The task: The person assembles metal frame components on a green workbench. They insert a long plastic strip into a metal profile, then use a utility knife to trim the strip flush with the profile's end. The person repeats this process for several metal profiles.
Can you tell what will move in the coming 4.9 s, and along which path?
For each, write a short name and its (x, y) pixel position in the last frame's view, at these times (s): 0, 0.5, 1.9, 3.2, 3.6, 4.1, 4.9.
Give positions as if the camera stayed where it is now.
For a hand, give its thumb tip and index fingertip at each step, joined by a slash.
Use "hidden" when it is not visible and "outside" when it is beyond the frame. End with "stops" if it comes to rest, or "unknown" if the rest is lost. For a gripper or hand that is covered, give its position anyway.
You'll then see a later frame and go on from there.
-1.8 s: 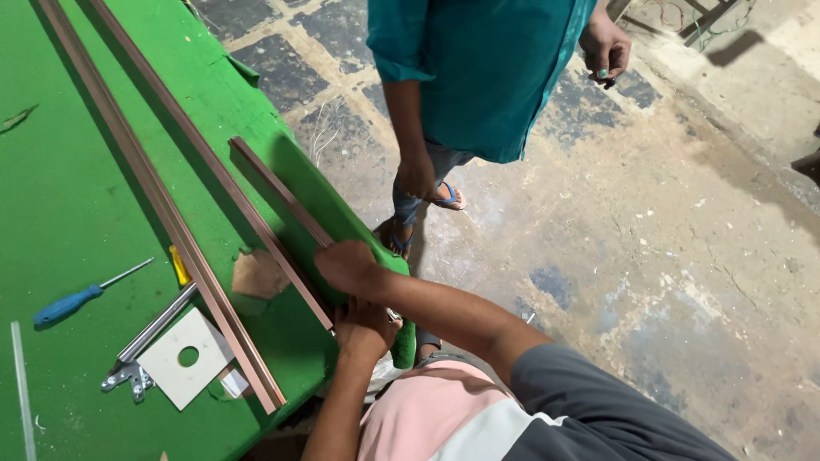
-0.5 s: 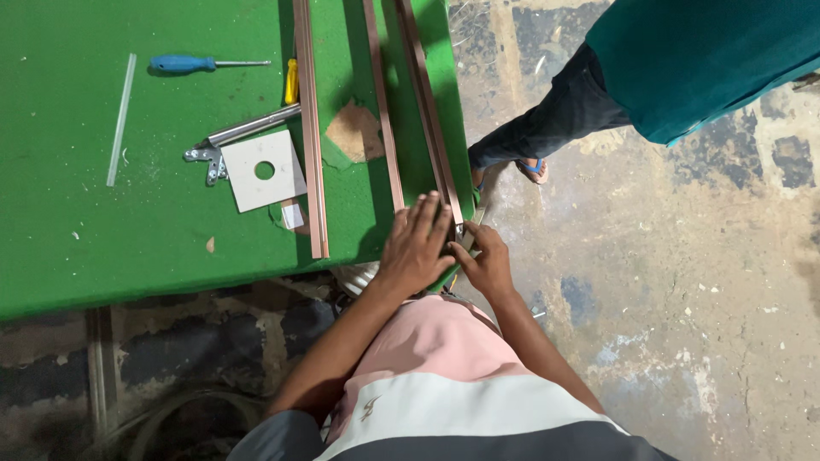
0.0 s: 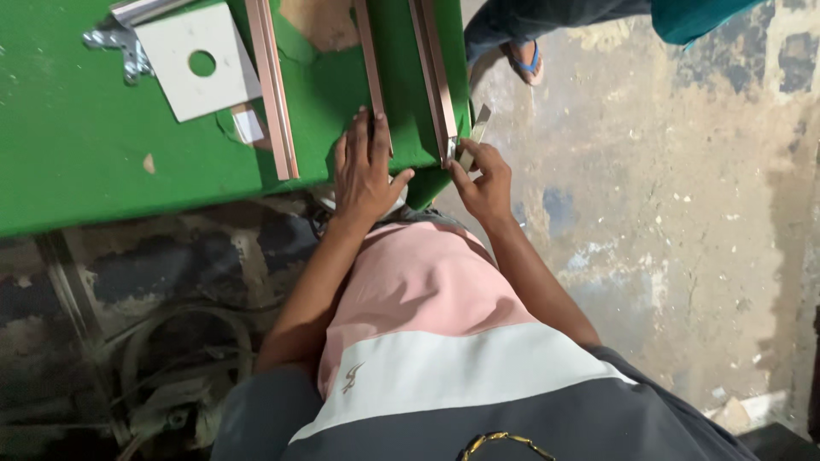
short copper-colored metal profile: (433, 67) (435, 82) (417, 15) (419, 36) (422, 40) (419, 34) (430, 88)
long copper-colored metal profile: (369, 54) (370, 66) (355, 0) (357, 15) (357, 15) (357, 15) (367, 80)
left hand: (412, 175)/(379, 113) (411, 176)/(379, 116) (449, 165)/(416, 93) (417, 144)/(434, 76) (418, 141)/(436, 78) (425, 153)/(425, 64) (393, 178)/(369, 130)
right hand: (451, 162)/(461, 140) (473, 170)/(476, 150) (432, 97)/(442, 93) (430, 124)/(442, 125) (432, 122)/(443, 125) (438, 125)/(439, 116) (444, 170)/(458, 141)

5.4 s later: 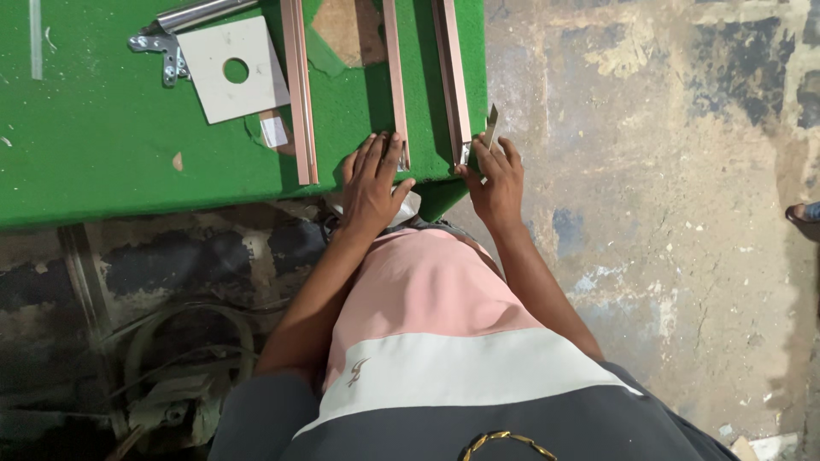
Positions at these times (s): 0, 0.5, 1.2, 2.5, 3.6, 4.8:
short copper-colored metal profile: (452, 70) (443, 52) (410, 51) outside (174, 113) outside
long copper-colored metal profile: (393, 58) (386, 46) (351, 40) outside outside outside
cream-handled utility knife: (489, 132) (475, 118) (445, 132) (490, 57) (365, 180) (407, 213)
left hand: (411, 182)/(395, 134) (405, 177)/(388, 135) (369, 186)/(351, 154) (408, 147)/(392, 113) (234, 168)/(194, 145) (261, 95)/(250, 72)
right hand: (460, 168)/(475, 141) (447, 148)/(462, 126) (418, 164)/(434, 144) (477, 95)/(485, 65) (360, 214)/(365, 187) (398, 230)/(404, 215)

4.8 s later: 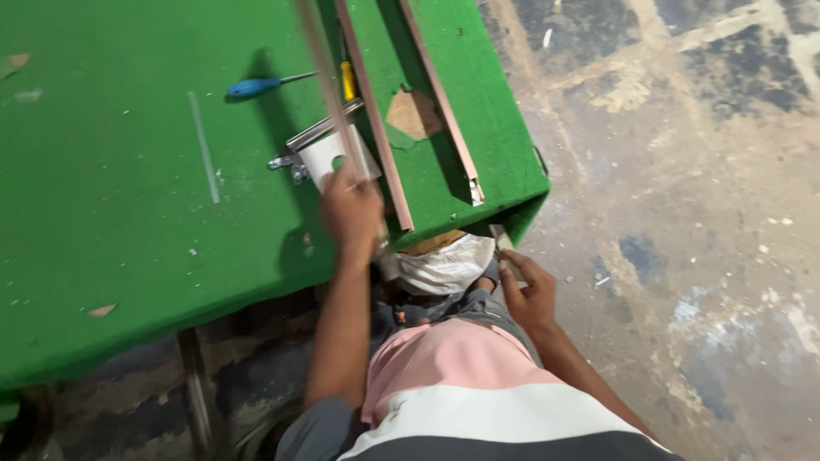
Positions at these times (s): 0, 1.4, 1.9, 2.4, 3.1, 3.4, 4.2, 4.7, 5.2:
short copper-colored metal profile: (336, 109) (403, 105) stops
long copper-colored metal profile: (428, 67) outside outside outside (472, 83) (496, 78) outside outside (427, 1)
cream-handled utility knife: (505, 247) (277, 215) stops
left hand: (367, 180)/(357, 166) (273, 210)/(271, 208) (275, 212)/(269, 217) (270, 217)/(271, 224) (534, 170)/(521, 167) (550, 171)/(532, 169) (624, 15)/(583, 8) (645, 31)/(600, 7) (470, 98)/(427, 71)
right hand: (502, 264)/(503, 249) (440, 178)/(459, 149) (487, 174)/(490, 166) (510, 223)/(519, 219) (580, 354)/(585, 361) (576, 351)/(586, 356) (545, 226)/(541, 227) (571, 226)/(563, 225) (495, 212)/(487, 203)

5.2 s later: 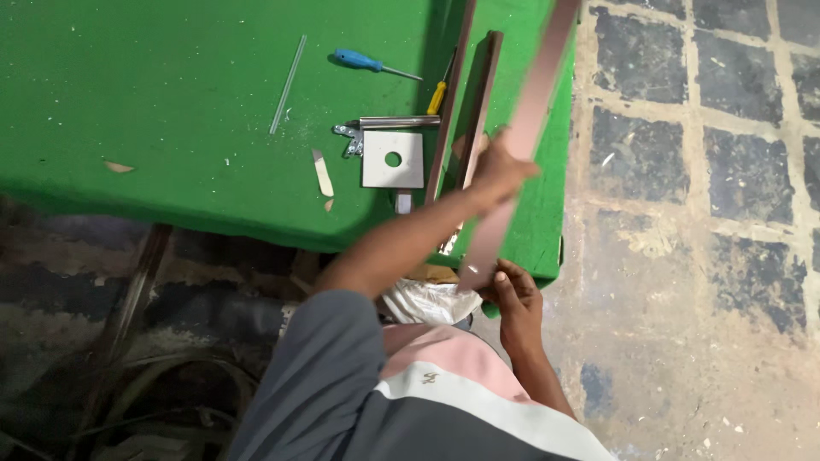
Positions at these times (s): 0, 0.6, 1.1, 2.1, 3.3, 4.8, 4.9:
long copper-colored metal profile: (543, 77) (237, 74) (251, 89) outside outside (255, 94) (255, 92)
long copper-colored metal profile: (455, 77) (455, 77) (455, 77) (432, 79) (510, 246) (544, 184) (545, 178)
left hand: (531, 171)/(506, 131) (250, 159)/(235, 137) (263, 147)/(233, 110) (410, 192)/(405, 172) (402, 188)/(420, 176) (267, 228)/(246, 212) (249, 208)/(211, 189)
right hand: (501, 276)/(498, 265) (481, 310)/(479, 307) (462, 288)/(465, 281) (382, 296)/(397, 258) (591, 332)/(608, 331) (511, 354)/(547, 334) (512, 316)/(546, 297)

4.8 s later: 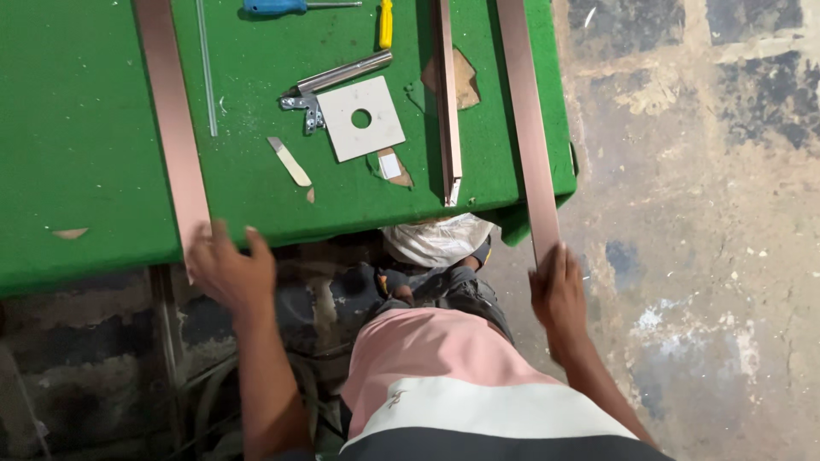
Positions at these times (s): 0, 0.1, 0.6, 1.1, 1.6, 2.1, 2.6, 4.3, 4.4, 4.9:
short copper-colored metal profile: (447, 92) (447, 92) (447, 92) (447, 92) (447, 92) (447, 92) (405, 149) (369, 185) (457, 167) (457, 167)
long copper-colored metal profile: (168, 90) (167, 86) (171, 94) (171, 105) (172, 107) (174, 133) (187, 183) (187, 183) (187, 183) hidden
long copper-colored metal profile: (523, 90) (523, 81) (519, 82) (519, 85) (518, 89) (511, 151) stops
left hand: (250, 231)/(221, 222) (222, 215)/(174, 211) (224, 223)/(188, 225) (220, 206)/(179, 203) (214, 180)/(170, 169) (214, 154)/(152, 143) (462, 163)/(409, 128) (343, 208)/(324, 182) (348, 223)/(331, 205) (434, 297)/(405, 301)
right hand: (531, 269)/(562, 240) (523, 233)/(553, 204) (517, 202)/(530, 169) (508, 138)/(519, 105) (505, 139)/(515, 100) (463, 123)/(491, 87) (432, 218)/(444, 177) (435, 199)/(439, 177) (442, 223)/(446, 206) (447, 269)/(447, 253)

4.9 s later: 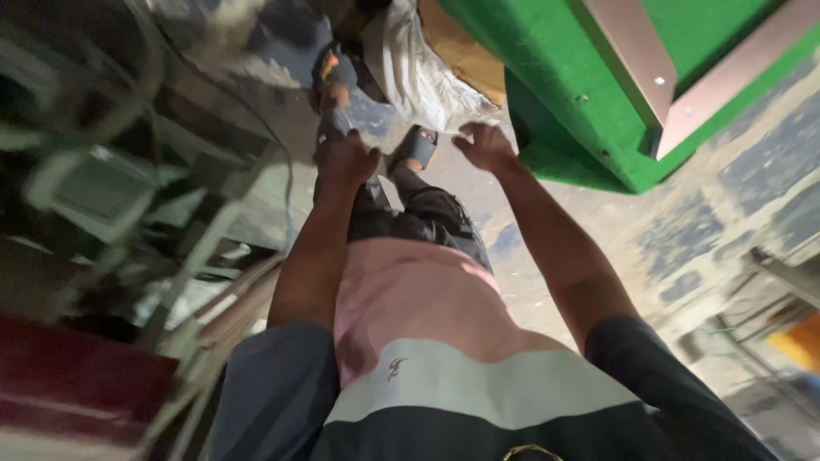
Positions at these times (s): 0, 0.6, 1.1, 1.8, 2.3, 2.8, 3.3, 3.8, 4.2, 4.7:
brown cardboard packet: (464, 54) (450, 43) (447, 92) (445, 82) (452, 110) (455, 124) (447, 117) (445, 117) (441, 115) (450, 113)
left hand: (394, 142)/(359, 112) (400, 178)/(350, 150) (453, 100)/(441, 116) (455, 134)/(444, 135) (450, 168)/(440, 166) (443, 183)/(442, 173) (443, 174)/(435, 172) (439, 170)/(434, 170) (436, 165)/(431, 161) (440, 166)/(436, 170)
right hand: (434, 130)/(447, 114) (452, 84)/(473, 72) (431, 132)/(434, 132) (420, 26)/(424, 22) (430, 45)/(434, 38) (426, 41)/(430, 34) (420, 39)/(425, 29) (442, 56)/(446, 45) (449, 59)/(454, 47) (443, 58)/(448, 44)

